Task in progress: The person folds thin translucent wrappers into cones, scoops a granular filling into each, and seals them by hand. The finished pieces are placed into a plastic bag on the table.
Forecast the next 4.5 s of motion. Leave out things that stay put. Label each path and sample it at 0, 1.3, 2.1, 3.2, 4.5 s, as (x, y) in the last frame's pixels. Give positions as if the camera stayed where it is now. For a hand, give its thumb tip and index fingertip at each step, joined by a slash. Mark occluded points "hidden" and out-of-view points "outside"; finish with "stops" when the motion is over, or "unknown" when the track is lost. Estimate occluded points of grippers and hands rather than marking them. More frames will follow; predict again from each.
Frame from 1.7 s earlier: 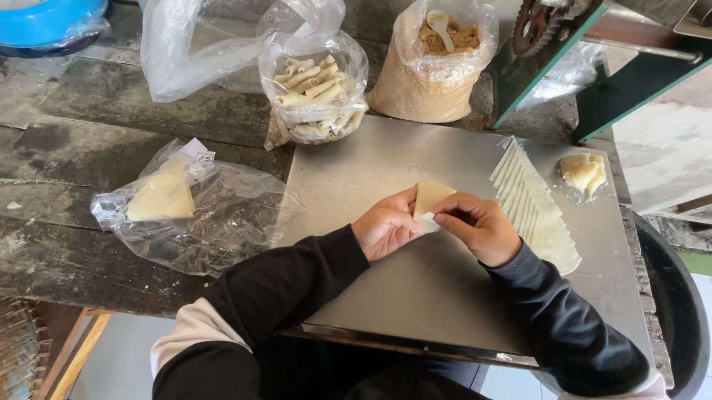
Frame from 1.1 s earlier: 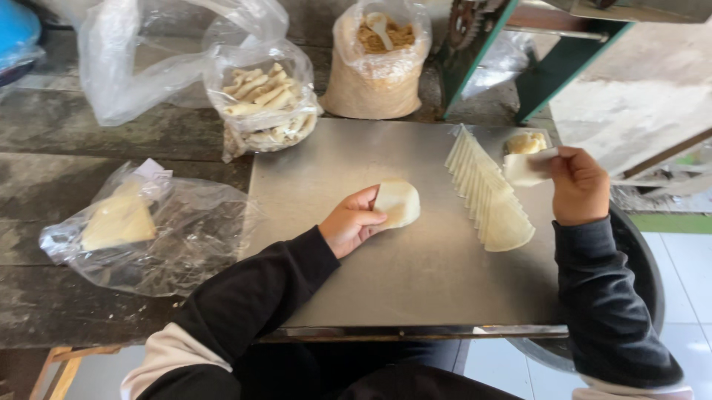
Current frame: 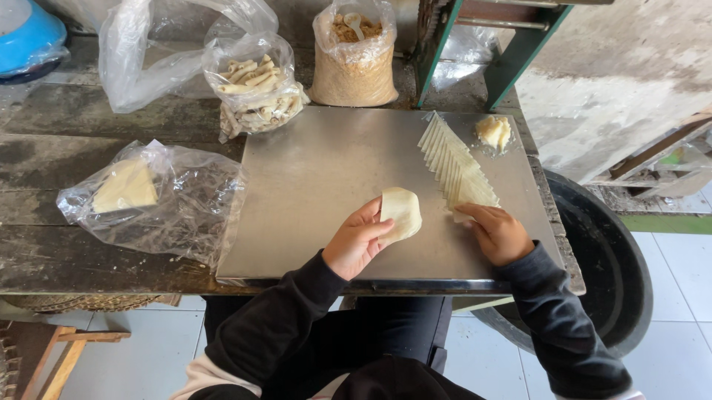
thin triangular wrapper: (400, 213) (407, 251) (417, 248) (411, 246) (420, 265)
thin triangular wrapper: hidden (406, 253) (415, 251) (479, 202) (480, 201)
left hand: (391, 221)/(402, 195) (401, 281)/(417, 233) (408, 272)/(426, 232) (393, 268)/(405, 227) (412, 262)/(423, 249)
right hand: (470, 223)/(461, 206) (410, 275)/(407, 267) (413, 275)/(414, 266) (483, 215)/(469, 206) (462, 226)/(455, 223)

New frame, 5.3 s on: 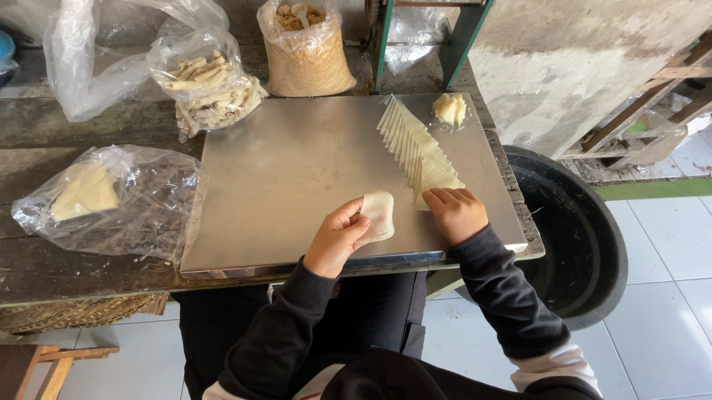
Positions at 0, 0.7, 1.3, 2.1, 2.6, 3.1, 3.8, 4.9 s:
thin triangular wrapper: (377, 216) (397, 202) (434, 188) (440, 197) stops
left hand: (368, 219)/(375, 198) (388, 210)/(392, 185) (425, 189)/(418, 168) (412, 176)/(403, 160) (442, 187)/(404, 138) (442, 187)/(401, 141) stops
right hand: (435, 203)/(428, 195) (427, 201)/(426, 184) (441, 181)/(447, 178) unknown

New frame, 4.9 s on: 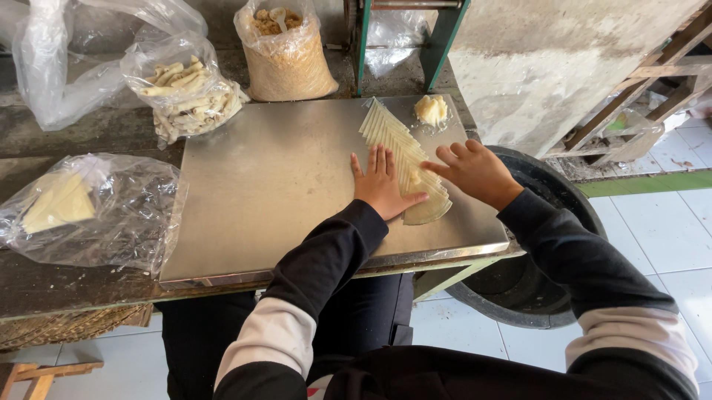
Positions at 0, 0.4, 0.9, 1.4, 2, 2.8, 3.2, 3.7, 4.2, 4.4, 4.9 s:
left hand: (426, 198)/(386, 149) (426, 197)/(384, 148) (422, 191)/(384, 149) (422, 191)/(382, 150) (422, 193)/(382, 151) (423, 194)/(383, 152) (423, 193)/(382, 152) (423, 192)/(382, 152) (403, 170)/(377, 139) (396, 167)/(377, 139) (395, 168)/(375, 140)
right hand: (453, 166)/(418, 159) (453, 172)/(411, 182) (435, 148)/(396, 161) (435, 144)/(404, 128) (432, 139)/(403, 133) (416, 126)/(387, 129) (422, 122)/(394, 104) (409, 126)/(389, 117) (416, 136)/(382, 138) (414, 131)/(379, 135) (403, 113)/(375, 108)

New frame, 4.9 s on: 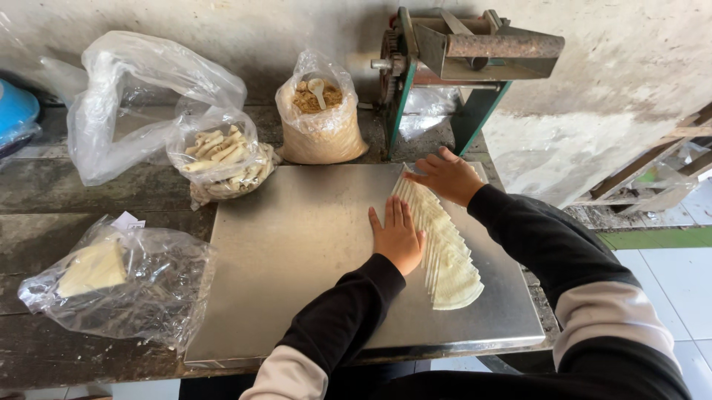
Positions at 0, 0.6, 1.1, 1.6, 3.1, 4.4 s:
left hand: (421, 232)/(402, 202) (422, 232)/(403, 202) (421, 234)/(402, 203) (420, 232)/(402, 202) (419, 233)/(400, 203) (438, 286)/(435, 285)
right hand: (431, 177)/(403, 172) (437, 201)/(414, 178) (450, 189)/(418, 182) (437, 176)/(405, 174) (492, 176)/(461, 157) (452, 301)/(451, 292)

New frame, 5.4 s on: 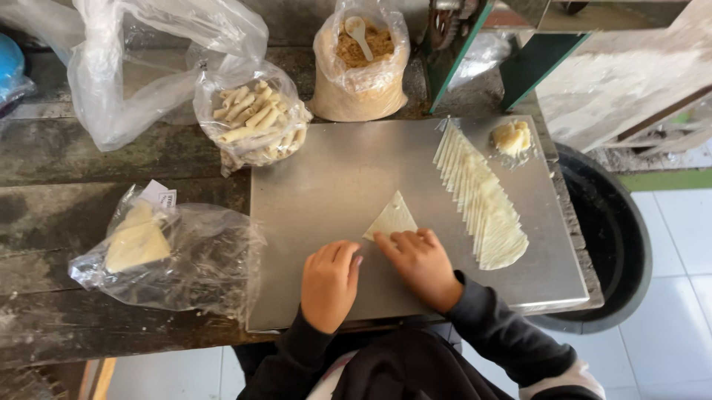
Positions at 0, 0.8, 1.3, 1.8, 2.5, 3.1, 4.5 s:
white plastic spoon: (358, 34) (358, 34) (358, 34) (358, 34) (351, 29) (343, 24) (371, 32)
left hand: (364, 261)/(363, 247) (373, 257)/(374, 230) (371, 259)/(374, 233) (370, 258)/(373, 231) (374, 230)/(360, 227) (372, 229)/(361, 226) (369, 225)/(361, 220)
right hand: (396, 251)/(380, 230) (431, 250)/(397, 219) (418, 229)/(405, 222) (417, 228)/(414, 214) (367, 40)/(370, 28) (364, 31)/(364, 31) (403, 22)/(394, 24)

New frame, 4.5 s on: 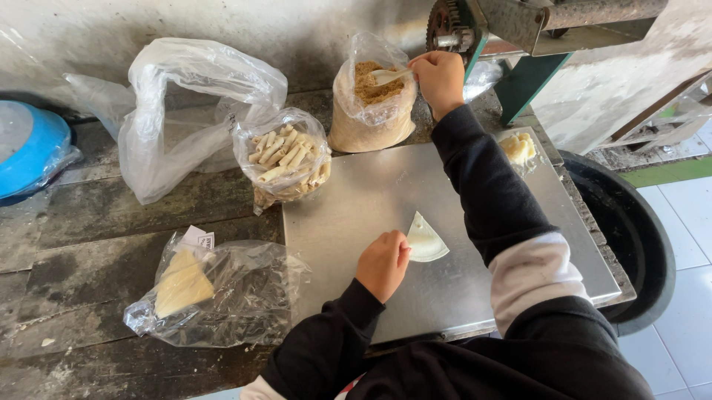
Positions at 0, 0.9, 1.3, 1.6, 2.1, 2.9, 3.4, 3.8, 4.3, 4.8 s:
white plastic spoon: (389, 76) (437, 237) (435, 248) (436, 252) (459, 242) (397, 87) stops
left hand: (408, 249)/(401, 245) (402, 255)/(395, 240) (404, 256)/(398, 241) (406, 256)/(399, 240) (409, 257)/(401, 242) (413, 256)/(411, 247) (418, 255)/(416, 253) (421, 263)/(418, 256) (414, 258)/(416, 255) (416, 243)/(411, 242)
right hand: (418, 64)/(410, 67) (470, 229)/(461, 228) (467, 250)/(462, 246) (479, 261)/(470, 255) (493, 248)/(487, 245) (443, 204)/(449, 188) (448, 254)/(452, 250) (433, 256)/(437, 246) (429, 259)/(427, 249) (423, 244)/(424, 240)

